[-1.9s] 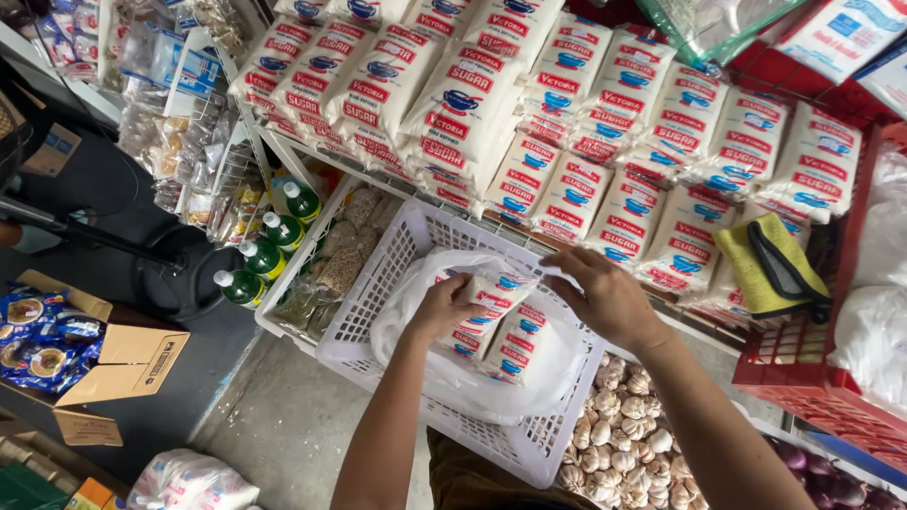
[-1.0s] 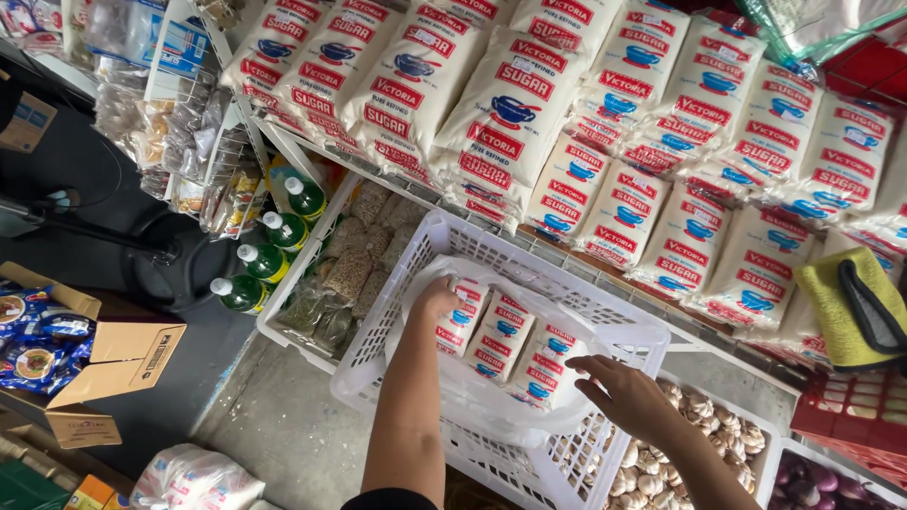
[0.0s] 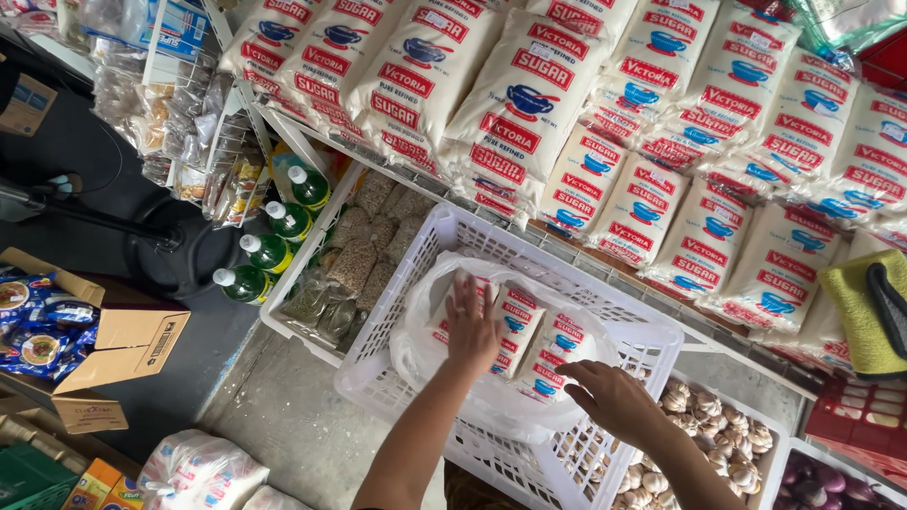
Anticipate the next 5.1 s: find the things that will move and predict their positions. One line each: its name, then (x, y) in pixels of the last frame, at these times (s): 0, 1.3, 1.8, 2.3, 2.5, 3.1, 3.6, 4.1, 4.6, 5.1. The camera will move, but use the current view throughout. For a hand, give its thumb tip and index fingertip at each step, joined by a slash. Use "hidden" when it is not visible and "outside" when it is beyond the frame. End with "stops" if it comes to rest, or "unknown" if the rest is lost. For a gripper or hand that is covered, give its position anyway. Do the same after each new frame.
yellow and black cloth: (870, 315) (870, 315) (870, 315) (870, 315) (858, 305) (831, 284) (811, 268) outside outside outside
small Victoria sugar pack: (462, 309) (467, 315) (484, 338) stops
small Victoria sugar pack: outside outside outside outside outside outside outside (851, 238) outside outside
left hand: (496, 311)/(479, 277) (475, 296)/(490, 277) (678, 363)/(697, 307) (768, 325)/(814, 272) (871, 279)/outside (897, 262)/outside outside (765, 230)/(840, 205) (876, 381)/outside outside
right hand: (565, 390)/(556, 370) (611, 363)/(603, 342) (741, 334)/(750, 308) (800, 279)/(872, 231) (774, 278)/(839, 241) (756, 255)/(783, 225) (755, 276)/(813, 223) outside outside outside

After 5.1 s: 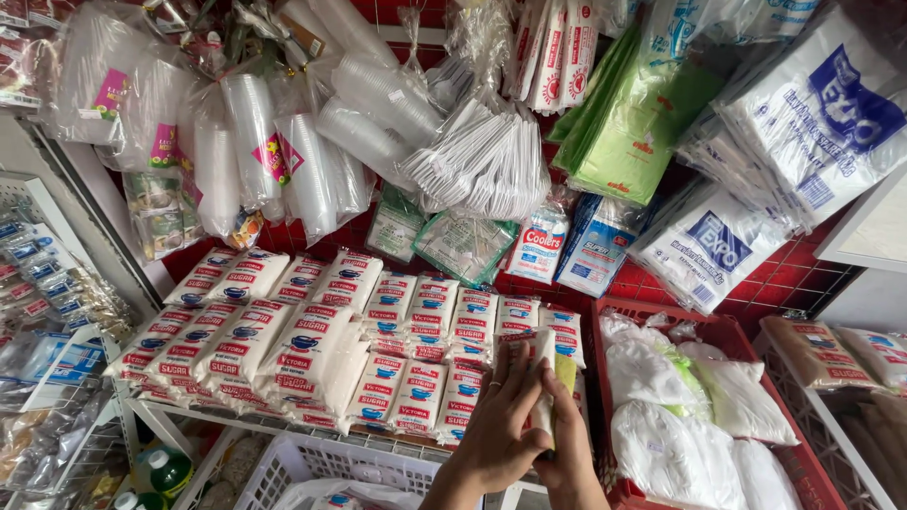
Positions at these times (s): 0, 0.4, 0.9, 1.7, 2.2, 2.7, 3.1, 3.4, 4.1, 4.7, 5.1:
yellow and black cloth: (564, 375) (538, 397) (466, 446) (463, 443) (555, 399) stops
small Victoria sugar pack: (536, 380) (486, 404) (493, 388) (460, 393) (460, 408) (468, 439) (409, 464) outside outside outside outside
left hand: (551, 433)/(532, 351) (442, 388)/(467, 372) (446, 391)/(497, 365) (414, 382)/(463, 368) (410, 391)/(449, 364) (431, 420)/(436, 421) (399, 485)/(386, 443) outside outside outside outside
right hand: (564, 376)/(535, 366) (528, 391)/(509, 384) (444, 464)/(462, 396) (465, 453)/(463, 397) (529, 391)/(540, 359) (490, 412)/(476, 404) (429, 448)/(432, 418) outside outside outside outside

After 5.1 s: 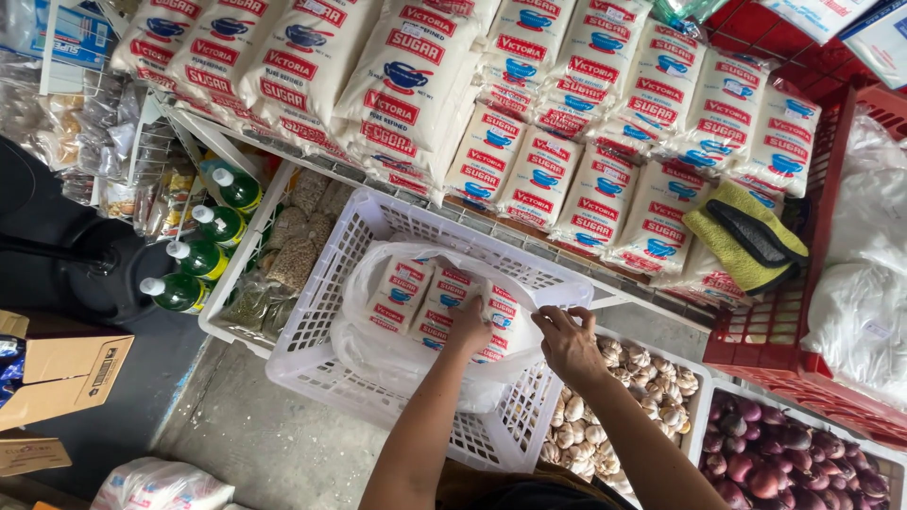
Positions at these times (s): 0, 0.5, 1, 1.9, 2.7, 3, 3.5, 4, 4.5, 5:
yellow and black cloth: (745, 235) (745, 235) (745, 235) (745, 235) (745, 235) (745, 235) (745, 235) (745, 235) (767, 208) outside
small Victoria sugar pack: (724, 111) (724, 111) (724, 111) (724, 111) (724, 111) (724, 111) (719, 90) (715, 85) (672, 164) (776, 189)
left hand: (492, 322)/(482, 296) (524, 350)/(515, 305) (510, 348)/(521, 306) (519, 340)/(518, 297) (687, 240)/(719, 190) (726, 169)/(784, 99) (700, 170)/(790, 59) (712, 152)/(772, 63) (610, 147)/(662, 127) (670, 189)/(753, 195)
right hand: (545, 340)/(533, 316) (545, 333)/(534, 315) (546, 335)/(534, 314) (546, 329)/(535, 306) (683, 229)/(718, 173) (672, 225)/(715, 170) (666, 191)/(681, 164) (677, 193)/(684, 157) (697, 206)/(728, 166) (710, 352)/(796, 286)

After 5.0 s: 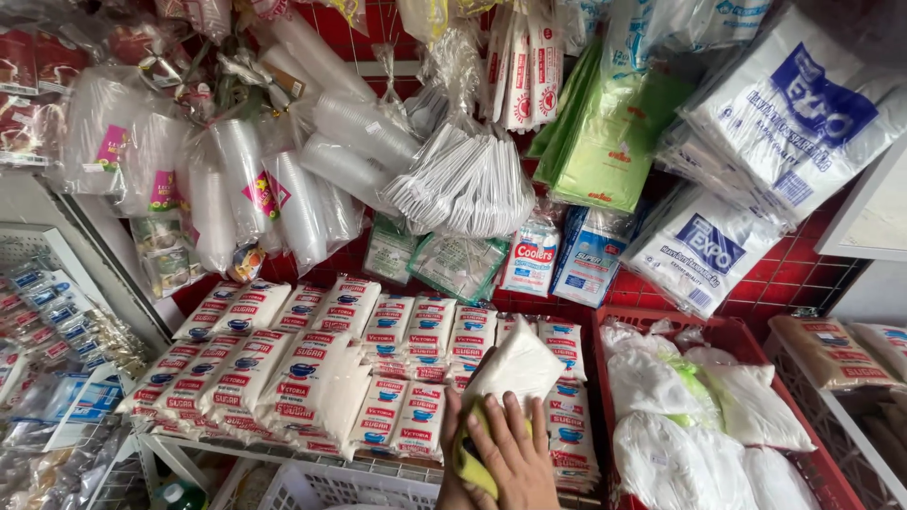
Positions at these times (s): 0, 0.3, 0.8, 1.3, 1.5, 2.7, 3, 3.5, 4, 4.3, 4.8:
yellow and black cloth: (482, 446) (519, 367) (544, 389) (536, 420) (538, 420) (498, 427) (565, 409) (573, 415) stops
small Victoria sugar pack: (512, 380) (501, 421) (511, 399) (497, 429) (470, 431) (449, 408) (461, 423) (452, 458) outside outside outside
left hand: (448, 393)/(497, 385) (462, 411)/(499, 386) (560, 455)/(516, 367) (436, 396)/(460, 379) (431, 409)/(469, 389) (411, 400)/(445, 371) (416, 413)/(451, 381) (415, 437)/(452, 415) outside outside outside
right hand: (468, 474)/(474, 411) (513, 378)/(524, 321) (557, 394)/(515, 373) (536, 417)/(506, 408) (555, 410)/(529, 400) (499, 441)/(508, 399) (546, 413)/(566, 375) (486, 438)/(474, 435) outside outside outside

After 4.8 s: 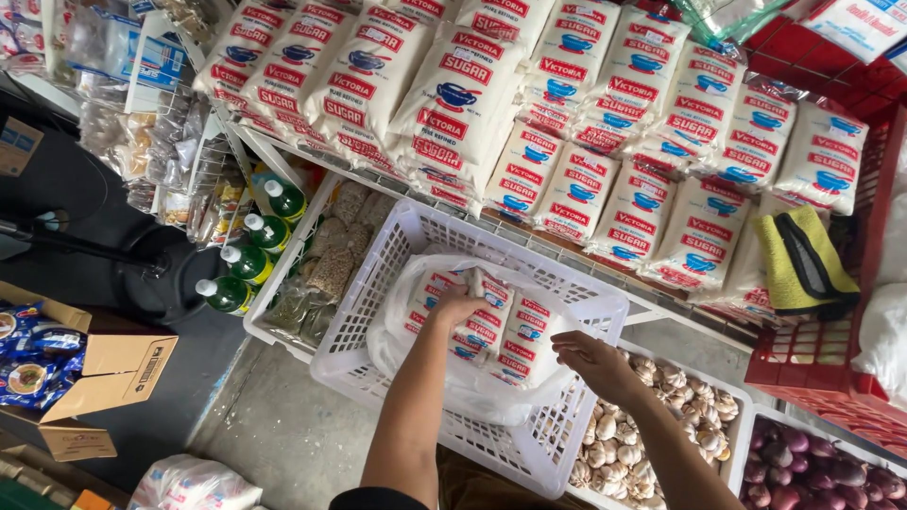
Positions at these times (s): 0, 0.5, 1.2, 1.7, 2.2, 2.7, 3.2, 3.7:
left hand: (487, 307)/(484, 296) (481, 312)/(465, 292) (503, 316)/(498, 279) (504, 316)/(498, 279) (549, 352)/(557, 318) (546, 353)/(557, 317) (563, 313)/(545, 306) (694, 252)/(726, 206)
right hand: (561, 354)/(551, 342) (558, 356)/(550, 343) (555, 356)/(549, 345) (553, 355)/(546, 344) (555, 353)/(547, 343) (556, 354)/(548, 346) (627, 294)/(620, 272) (738, 227)/(778, 195)

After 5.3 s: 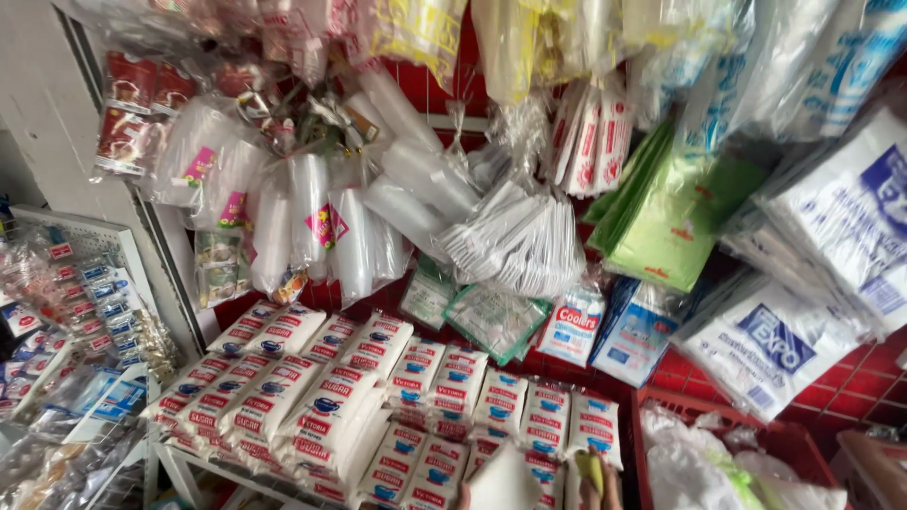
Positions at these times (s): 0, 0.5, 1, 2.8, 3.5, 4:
yellow and black cloth: (590, 475) (536, 507) hidden outside (589, 486) (599, 507)
right hand: (568, 492)/(578, 461) (529, 508)/(534, 462) outside/(586, 486) outside/(554, 488) (555, 483)/(566, 453) (550, 482)/(541, 479)

